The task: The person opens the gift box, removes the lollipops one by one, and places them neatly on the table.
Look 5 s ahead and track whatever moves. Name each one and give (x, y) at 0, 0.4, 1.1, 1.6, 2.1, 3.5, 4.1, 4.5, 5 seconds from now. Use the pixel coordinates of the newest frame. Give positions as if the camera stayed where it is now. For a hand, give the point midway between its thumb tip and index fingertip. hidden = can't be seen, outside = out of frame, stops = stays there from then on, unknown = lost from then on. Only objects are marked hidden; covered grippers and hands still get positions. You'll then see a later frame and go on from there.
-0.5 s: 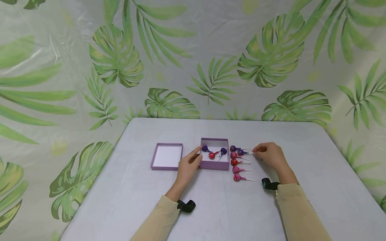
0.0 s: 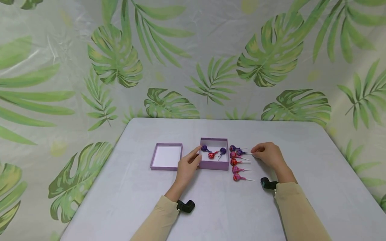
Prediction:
right hand: (254, 153) (253, 152) (249, 153) (251, 150) (248, 146) (214, 153) stops

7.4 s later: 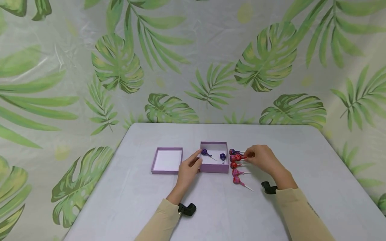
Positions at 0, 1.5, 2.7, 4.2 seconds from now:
right hand: (247, 158) (248, 161) (234, 149) (210, 153)

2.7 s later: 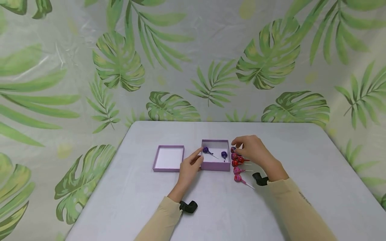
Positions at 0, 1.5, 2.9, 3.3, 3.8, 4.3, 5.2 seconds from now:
purple lollipop: (206, 151) (206, 150) (206, 151) (205, 154) (207, 151) (214, 150) (232, 154)
right hand: (236, 147) (211, 151) (212, 151) (213, 147) (215, 144) (224, 144) (243, 148)

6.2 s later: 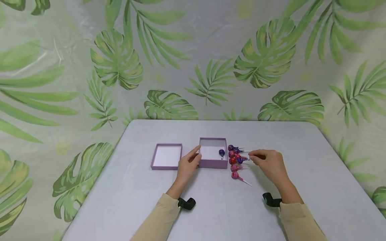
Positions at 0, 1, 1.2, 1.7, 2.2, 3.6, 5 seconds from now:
right hand: (252, 155) (251, 159) (252, 160) (254, 164) (256, 165) (248, 169) (249, 160)

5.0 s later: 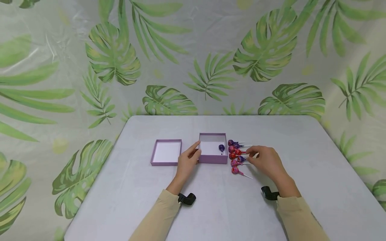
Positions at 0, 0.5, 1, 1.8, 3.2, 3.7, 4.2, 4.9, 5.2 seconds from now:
purple lollipop: (221, 148) (221, 148) (221, 148) (221, 148) (222, 148) (224, 148) (221, 148) (219, 140) (221, 138)
right hand: (249, 156) (236, 146) (224, 143) (221, 142) (222, 148) (223, 149) (220, 151) (216, 141) (217, 140)

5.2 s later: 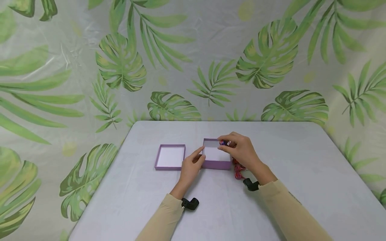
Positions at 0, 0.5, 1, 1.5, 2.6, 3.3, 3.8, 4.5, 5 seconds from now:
purple lollipop: (224, 143) (231, 146) (239, 154) (248, 163) (254, 174) (251, 174) (245, 172) stops
right hand: (220, 144) (227, 147) (236, 156) (244, 164) (256, 173) (259, 174) (254, 173) (250, 179) (253, 180)

